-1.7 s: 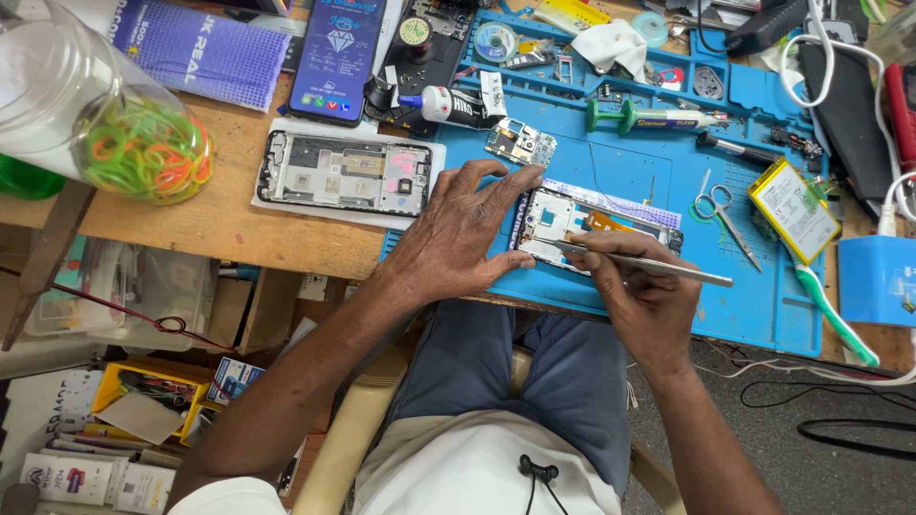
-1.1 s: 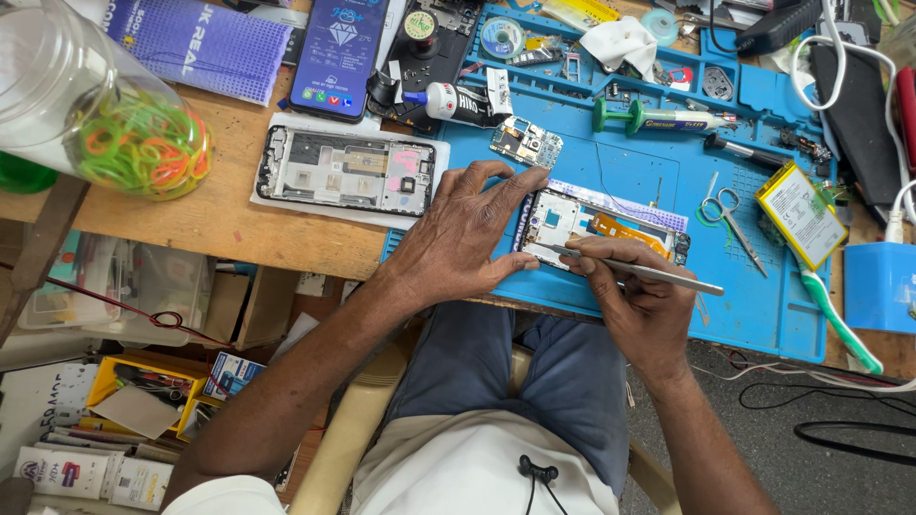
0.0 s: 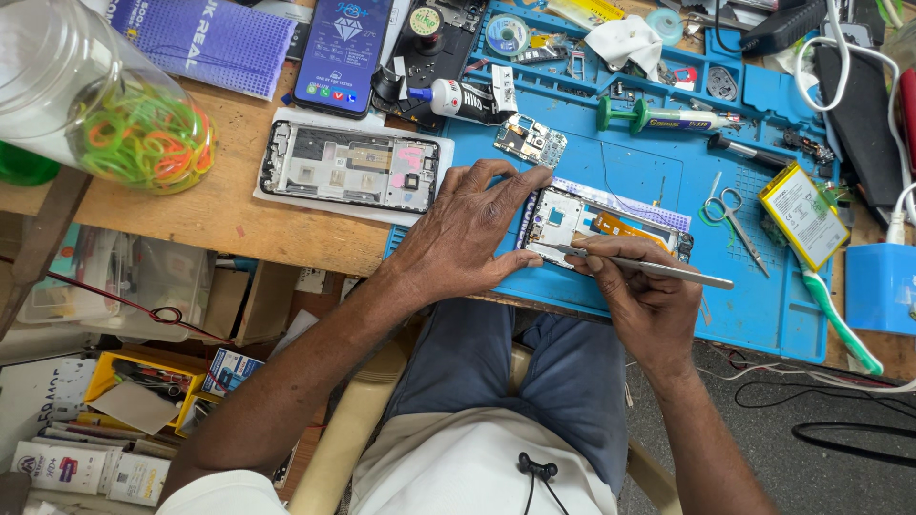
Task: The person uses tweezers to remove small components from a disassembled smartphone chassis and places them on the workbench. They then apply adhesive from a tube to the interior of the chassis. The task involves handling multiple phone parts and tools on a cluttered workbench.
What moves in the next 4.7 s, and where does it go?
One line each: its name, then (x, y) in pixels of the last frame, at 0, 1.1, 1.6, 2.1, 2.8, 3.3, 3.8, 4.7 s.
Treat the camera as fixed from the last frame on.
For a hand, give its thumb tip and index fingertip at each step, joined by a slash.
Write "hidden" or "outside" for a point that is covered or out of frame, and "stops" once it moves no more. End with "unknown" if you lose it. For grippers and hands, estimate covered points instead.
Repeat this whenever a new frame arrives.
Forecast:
metal tweezers: (637, 265) (635, 263) (639, 262) (638, 262) (635, 262) (646, 258) (684, 253) (701, 344)
left hand: (539, 268)/(545, 170) (537, 268)/(544, 172) (538, 268)/(544, 173) (537, 268)/(544, 173) (537, 266)/(543, 172) (533, 264)/(543, 170) (526, 273)/(536, 227) (605, 358)/(607, 357)
right hand: (595, 259)/(593, 245) (593, 259)/(591, 244) (597, 258)/(595, 244) (596, 258)/(594, 244) (593, 257)/(592, 242) (602, 253)/(602, 237) (648, 242)/(652, 229) (654, 349)/(669, 331)

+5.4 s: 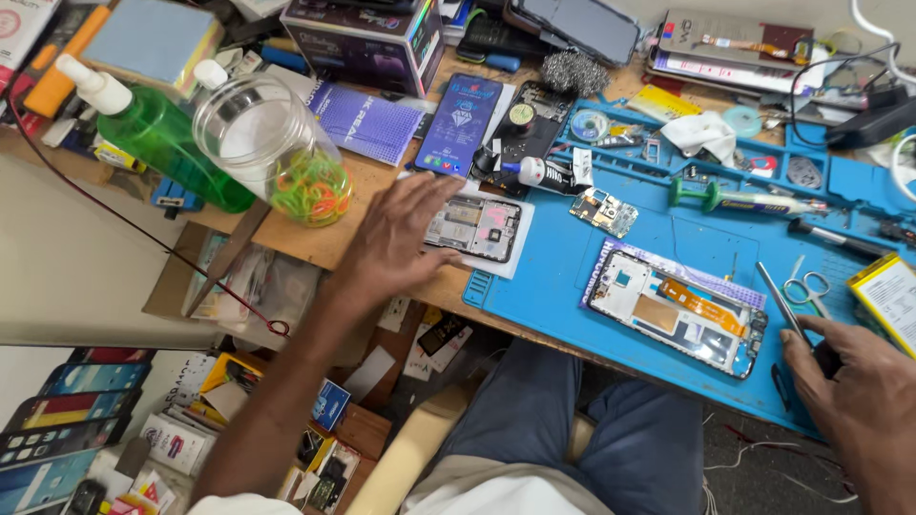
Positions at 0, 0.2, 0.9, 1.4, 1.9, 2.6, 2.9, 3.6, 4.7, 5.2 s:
metal tweezers: (790, 318) (790, 315) (865, 357) (832, 356) (661, 374) (633, 369) (628, 370) (624, 305) (642, 348) (630, 373)
grey phone frame with pink patch: (451, 223) (451, 225) (487, 263) (491, 278) (491, 292) stops
small black square phone component: (495, 236) (495, 236) (539, 277) (542, 293) (541, 307) stops
left hand: (457, 257)/(458, 178) (437, 261)/(448, 179) (480, 302)/(492, 222) (483, 318)/(505, 242) (483, 333)/(513, 262) (485, 338)/(513, 263) stops
right hand: (788, 336)/(806, 322) (788, 340)/(805, 323) (866, 345)/(864, 334) (792, 357)/(830, 340) (598, 345)/(598, 333) (581, 345)/(580, 328) (576, 345)/(575, 328) (579, 321)/(563, 301) (577, 335)/(570, 319) (581, 347)/(573, 333)

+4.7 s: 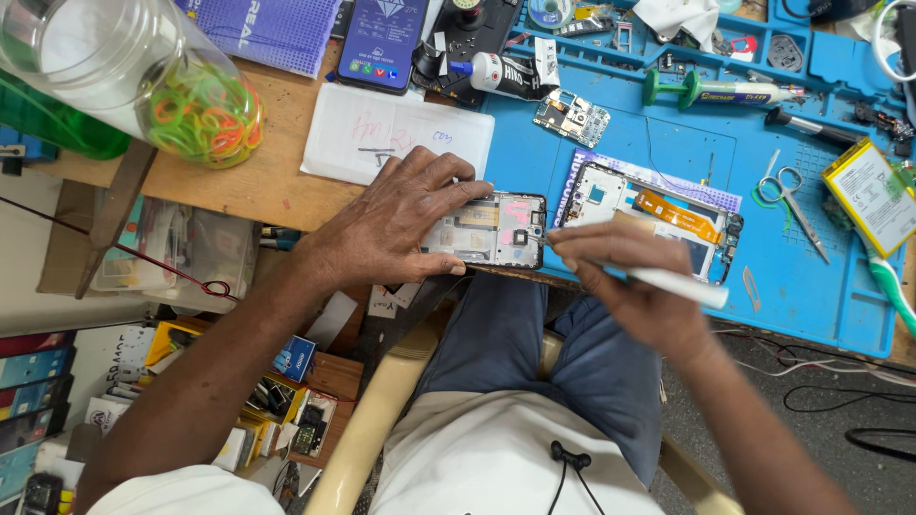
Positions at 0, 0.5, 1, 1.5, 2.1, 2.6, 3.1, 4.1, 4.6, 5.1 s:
metal tweezers: (637, 272) (621, 299) (620, 301) (610, 316) (559, 337) (560, 333) (558, 325) (593, 306) (602, 320) (671, 355)
left hand: (455, 276)/(486, 186) (455, 280)/(486, 185) (458, 271)/(486, 187) (457, 271)/(485, 190) (456, 270)/(484, 190) (456, 269)/(485, 188) (455, 267)/(484, 186) (452, 270)/(482, 186) (518, 251)/(522, 219) (511, 233)/(516, 227)
right hand: (563, 263)/(554, 247) (566, 274)/(557, 261) (568, 276)/(564, 264) (557, 283)/(551, 268) (537, 286)/(535, 285) (531, 283)/(532, 279) (528, 300)/(534, 287) (550, 286)/(551, 261) (561, 293)/(564, 278) (627, 321)/(632, 310)

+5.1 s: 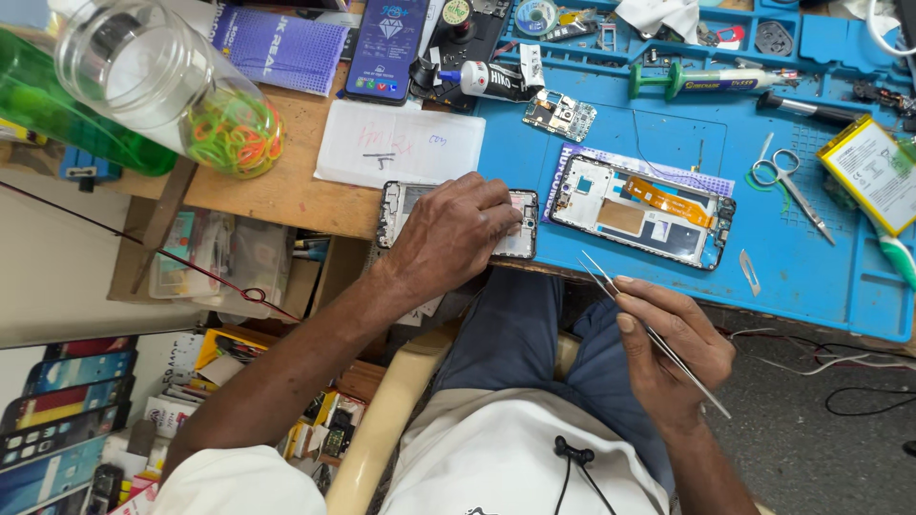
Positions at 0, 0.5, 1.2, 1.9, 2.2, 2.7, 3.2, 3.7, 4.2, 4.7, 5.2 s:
metal tweezers: (655, 336) (720, 350) (844, 217) (810, 244) stops
small black square phone component: hidden hidden hidden hidden (548, 230) (554, 250) (546, 262) (549, 277) (548, 283) (528, 304) (433, 291)
left hand: (506, 228)/(511, 221) (521, 202)/(514, 204) (515, 173)/(502, 181) (534, 211)/(534, 231) (539, 222)/(535, 243) (539, 238)/(558, 248) (530, 256)/(543, 256) (533, 269)/(545, 270) (529, 279)/(540, 281) (517, 290)/(521, 297) (424, 282)/(425, 274)
right hand: (621, 310)/(625, 298) (674, 317)/(677, 297) (793, 216)/(850, 187) (593, 257)/(596, 218) (556, 252)/(562, 222) (561, 265)/(569, 250) (549, 277)/(559, 267) (554, 284)/(563, 277) (559, 271)/(559, 275) (616, 250)/(605, 247) (606, 282)/(590, 267)

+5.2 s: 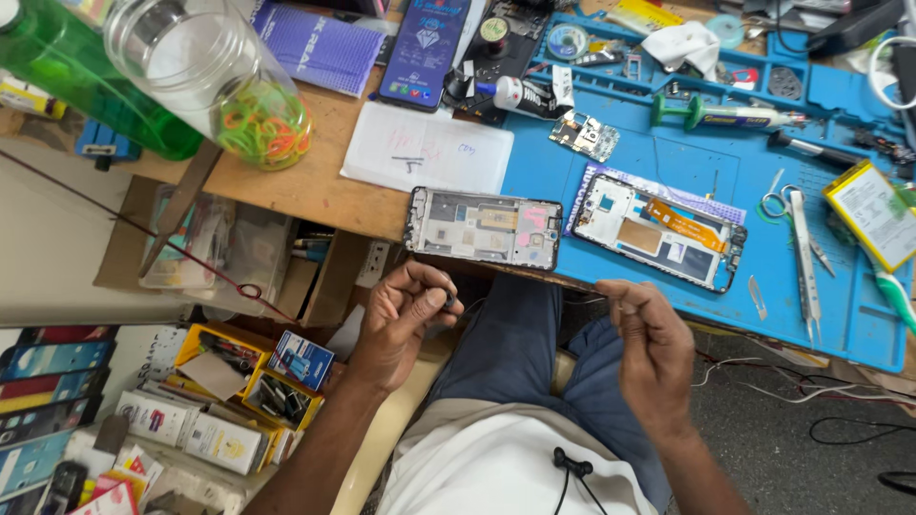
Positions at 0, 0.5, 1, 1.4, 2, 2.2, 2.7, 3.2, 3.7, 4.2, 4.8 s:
metal tweezers: (804, 263) (804, 263) (804, 263) (831, 250) outside outside outside (813, 158) (779, 153) (787, 149) (786, 155)
phone chassis with orange flex cable: (657, 232) (657, 232) (657, 232) (657, 232) (698, 243) (730, 245) (695, 271) (688, 246) (671, 241) stops
small black square phone component: (448, 300) (439, 275) hidden hidden hidden hidden hidden hidden hidden hidden hidden
left hand: (440, 291)/(440, 283) (429, 267)/(427, 235) (504, 290)/(515, 282) (528, 227)/(551, 222) (596, 252)/(635, 164) (621, 254)/(674, 162) (618, 219)/(706, 178) (616, 268)/(642, 225) (608, 281)/(630, 229) stops
right hand: (615, 300)/(600, 285) (562, 262)/(554, 233) (704, 210)/(701, 187) (817, 289)/(848, 259) outside outside outside (742, 187)/(775, 166) (727, 185)/(754, 167) stops

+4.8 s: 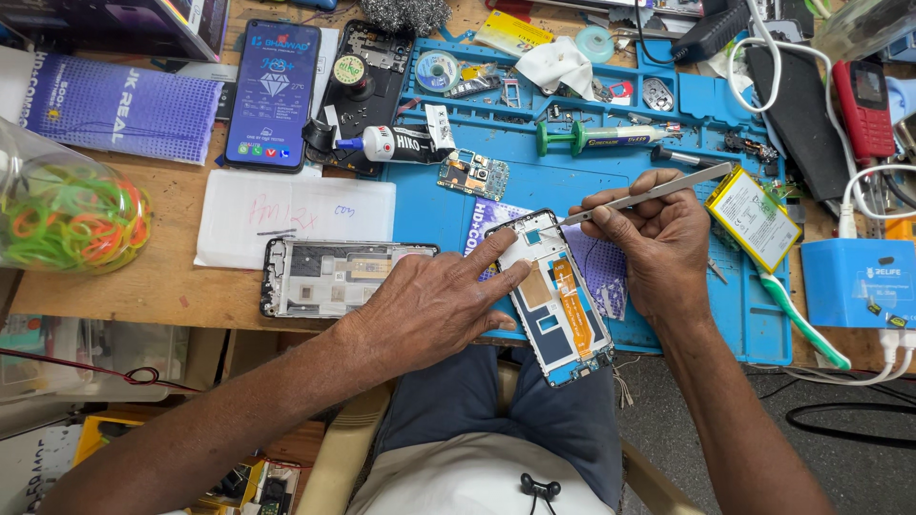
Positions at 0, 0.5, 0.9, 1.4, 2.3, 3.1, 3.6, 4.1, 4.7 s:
metal tweezers: (643, 196) (642, 198) (642, 200) (639, 219) (598, 316) (608, 321) (651, 238) (655, 245) (639, 258)
left hand: (504, 330)/(518, 267) (505, 331)/(518, 268) (501, 331)/(516, 269) (500, 329)/(515, 266) (500, 331)/(515, 267) (521, 298)/(527, 242) (506, 307)/(512, 248) (512, 305)/(515, 249) (512, 300)/(520, 245)
right hand: (601, 211)/(625, 187) (602, 211)/(630, 189) (600, 211)/(632, 199) (598, 226)/(631, 221) (561, 303)/(581, 304) (570, 302)/(568, 298) (607, 241)/(628, 230) (608, 241)/(614, 229) (593, 258)/(597, 242)

